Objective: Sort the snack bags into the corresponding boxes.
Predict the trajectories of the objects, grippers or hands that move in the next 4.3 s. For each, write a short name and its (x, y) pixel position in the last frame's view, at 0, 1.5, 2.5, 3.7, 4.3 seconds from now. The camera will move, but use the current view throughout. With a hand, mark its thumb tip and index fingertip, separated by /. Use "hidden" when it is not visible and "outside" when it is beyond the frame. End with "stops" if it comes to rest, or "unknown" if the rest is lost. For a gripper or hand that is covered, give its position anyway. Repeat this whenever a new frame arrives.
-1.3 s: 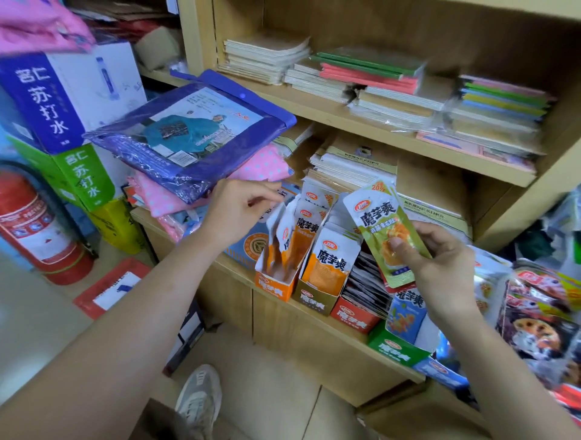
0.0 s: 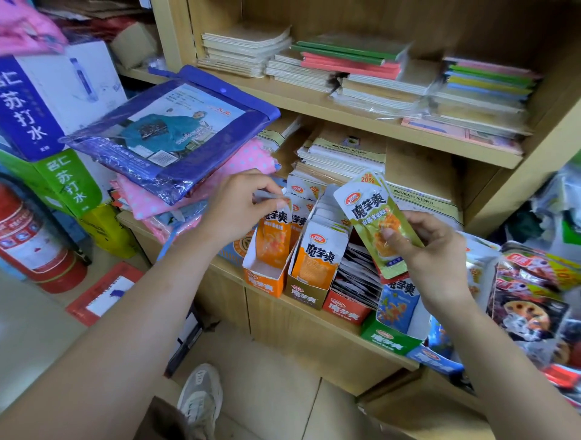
olive-green snack bag: (377, 224) (389, 225) (381, 221) (384, 223) (385, 216)
red snack bag: hidden (383, 267) (376, 266) (374, 262) (369, 254)
orange snack bags: (319, 257) (319, 257) (319, 257) (252, 180) (276, 230)
orange snack bag: (273, 231) (280, 255) hidden (274, 239) hidden
left hand: (284, 202)/(281, 198) (303, 242)/(306, 241) (316, 248)/(328, 213) (218, 158)/(211, 162) (288, 208)/(284, 184)
right hand: (385, 229)/(392, 218) (399, 223)/(401, 218) (392, 224)/(393, 218) (394, 222)/(394, 219) (395, 219)/(392, 221)

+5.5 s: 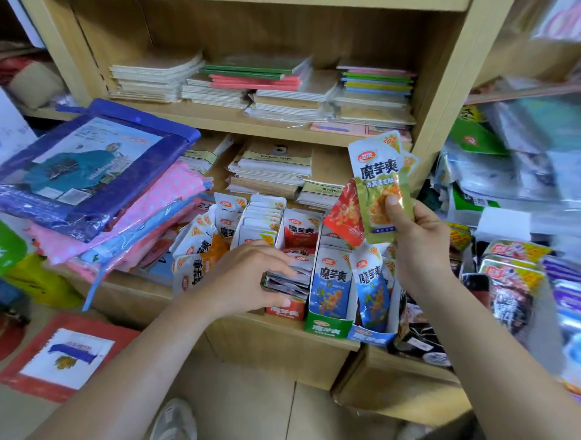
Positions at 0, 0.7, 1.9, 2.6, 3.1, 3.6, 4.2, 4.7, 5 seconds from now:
olive-green snack bag: (380, 189) (325, 209) (334, 210) (337, 190) (319, 194) (339, 192) (303, 192) (266, 237) (266, 237)
red snack bag: (348, 215) (298, 219) hidden hidden hidden hidden hidden hidden hidden
bunch of green and red snack bags: (252, 262) (252, 262) (252, 262) (252, 262) (241, 281) (254, 262) (241, 280) (243, 274) (249, 268)
left hand: (291, 296)/(300, 268) (287, 296)/(292, 275) (227, 259)/(232, 239) (258, 257)/(266, 222) (232, 285)/(238, 274) (265, 260)/(266, 209) (230, 283)/(245, 266) (240, 272)/(250, 261) (251, 258)/(271, 229)
right hand: (389, 198)/(381, 202) (332, 211)/(326, 216) (332, 221)/(333, 223) (332, 198)/(329, 208) (321, 203)/(316, 207) (340, 200)/(332, 202) (306, 202)/(303, 206) (317, 206)/(310, 205) (315, 188)/(313, 184)

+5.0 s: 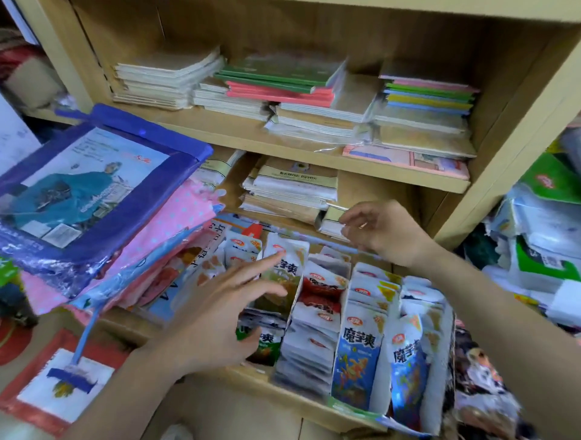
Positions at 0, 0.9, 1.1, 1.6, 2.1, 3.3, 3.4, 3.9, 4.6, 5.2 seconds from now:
red snack bag: hidden (324, 262) (325, 261) (312, 213) (353, 272) (326, 274) stops
bunch of green and red snack bags: (261, 335) (271, 312) (269, 313) (269, 322) (263, 328) (252, 351) (252, 349) (255, 350) stops
red snack bag: hidden hidden hidden hidden hidden hidden hidden hidden (262, 322) (266, 311)
left hand: (265, 328)/(291, 294) (272, 320)/(302, 262) (271, 322)/(302, 263) (272, 302)/(293, 262) (263, 310)/(277, 293) (229, 362)/(238, 354) (227, 367)/(238, 356) (234, 351)/(244, 343) (227, 360)/(230, 367) (236, 347)/(245, 332)
right hand: (345, 231)/(342, 227) (327, 262)/(311, 244) (326, 264)/(320, 247) (325, 213)/(329, 206) (372, 262)/(362, 247) (269, 394)/(270, 347) (267, 364)/(262, 333) (306, 268)/(300, 274) (273, 311)/(269, 307) (299, 272)/(294, 282)

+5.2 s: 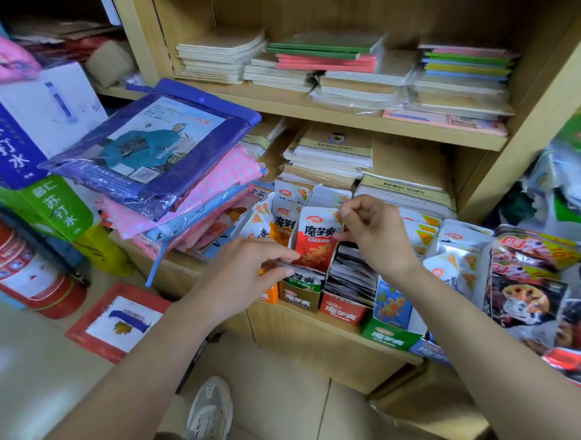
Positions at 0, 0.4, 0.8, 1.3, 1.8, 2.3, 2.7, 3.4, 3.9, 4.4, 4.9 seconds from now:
bunch of green and red snack bags: (304, 279) (302, 254) (310, 210) (379, 253) (460, 301) (459, 262) (475, 240) (466, 237) (470, 242) (476, 242) (450, 248)
red snack bag: (317, 239) (385, 197) (444, 245) (480, 253) (509, 327) (453, 321) (444, 278) (432, 267) (434, 274) (434, 270) hidden
bunch of green and red snack bags: hidden hidden hidden hidden hidden hidden hidden (356, 265) (359, 278) (356, 253) (363, 251)
left hand: (290, 268)/(298, 257) (294, 230)/(291, 235) (272, 183)/(275, 182) (344, 209)/(347, 202) (434, 247)/(445, 236) (422, 222)/(422, 223) (347, 332)/(370, 267) (363, 244)/(361, 210) (343, 267)/(354, 258) (343, 219)/(350, 212) (345, 206)/(356, 199)
right hand: (346, 209)/(342, 216) (428, 176)/(427, 176) (464, 197)/(458, 203) (523, 205)/(493, 205) (487, 242)/(468, 264) (478, 294)/(468, 252) (477, 265)/(473, 238) (465, 257)/(463, 241) (467, 261)/(466, 243) (471, 267)/(472, 244) (444, 274)/(448, 244)

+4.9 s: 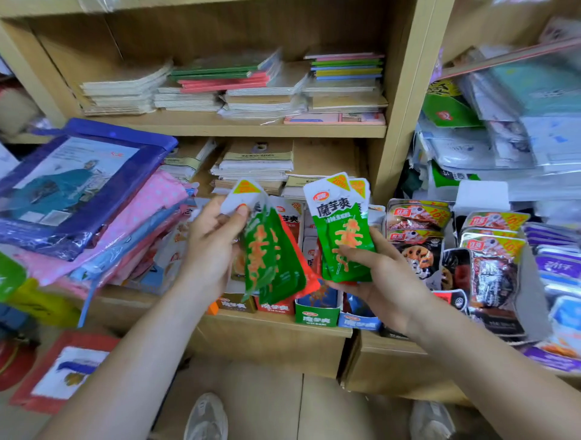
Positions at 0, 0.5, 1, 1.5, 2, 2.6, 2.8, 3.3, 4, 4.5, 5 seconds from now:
bunch of green and red snack bags: (341, 229) (365, 255) (379, 230) (363, 226) (365, 221) (365, 221) (366, 221) (366, 220) (363, 220) (363, 221) (367, 221)
bunch of green and red snack bags: (268, 247) (343, 259) (352, 235) (338, 233) (340, 230) (339, 231) (340, 229) (339, 230) (333, 229) (335, 228) (341, 230)
red snack bags: hidden hidden (275, 284) (277, 259) (280, 256) (276, 262) (272, 279) (272, 282) (272, 286) (272, 278) (276, 248)
left hand: (245, 211)/(250, 203) (322, 215)/(318, 223) (271, 278)/(276, 242) (271, 233)/(267, 232) (268, 244)/(275, 216) (269, 257)/(272, 245) (272, 274)/(269, 263) (284, 283)/(279, 220) (269, 296)/(281, 247) (266, 290)/(267, 274) (272, 228)/(266, 212)
right hand: (339, 251)/(341, 226) (345, 265)/(341, 243) (357, 248)/(369, 209) (336, 242)/(355, 209) (342, 239)/(355, 209) (339, 239)/(358, 207) (339, 239)/(359, 207) (337, 240)/(360, 206) (335, 238)/(353, 209) (337, 237)/(359, 207) (341, 239)/(360, 207)

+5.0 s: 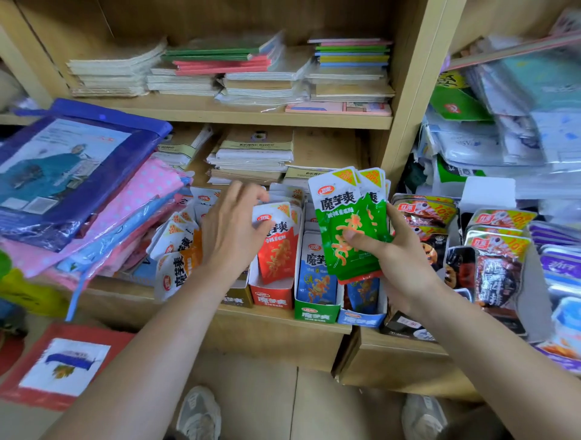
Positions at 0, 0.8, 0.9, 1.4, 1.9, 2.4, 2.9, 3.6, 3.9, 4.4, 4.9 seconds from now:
bunch of green and red snack bags: (372, 216) (346, 223) (351, 218) (384, 195) (439, 185) (425, 193) (416, 194) (407, 203) (414, 201) (409, 197) (405, 199)
bunch of green and red snack bags: (344, 224) (324, 229) (328, 224) (366, 196) (420, 184) (407, 192) (398, 193) (388, 203) (396, 201) (390, 198) (387, 200)
red snack bags: (276, 242) (278, 274) stops
blue snack bag: (318, 272) (318, 272) (318, 272) (318, 272) (318, 272) (318, 271) (314, 295) (320, 274) (319, 268) (311, 294) (314, 270)
left hand: (271, 220)/(265, 203) (304, 225)/(296, 204) (307, 220)/(301, 199) (344, 193)/(332, 175) (315, 255)/(316, 238) (309, 266)/(314, 249) (310, 293)/(314, 294) (322, 262)/(318, 233) (321, 263)/(317, 229) (308, 302)/(316, 292) (308, 254)/(310, 253)
right hand: (345, 234)/(364, 200) (335, 230)/(346, 206) (343, 224)/(351, 201) (358, 223)/(378, 182) (409, 204)/(438, 171) (396, 214)/(427, 176) (388, 213)/(420, 174) (379, 224)/(408, 181) (388, 220)/(416, 179) (384, 217)/(414, 178) (381, 219)/(410, 179)

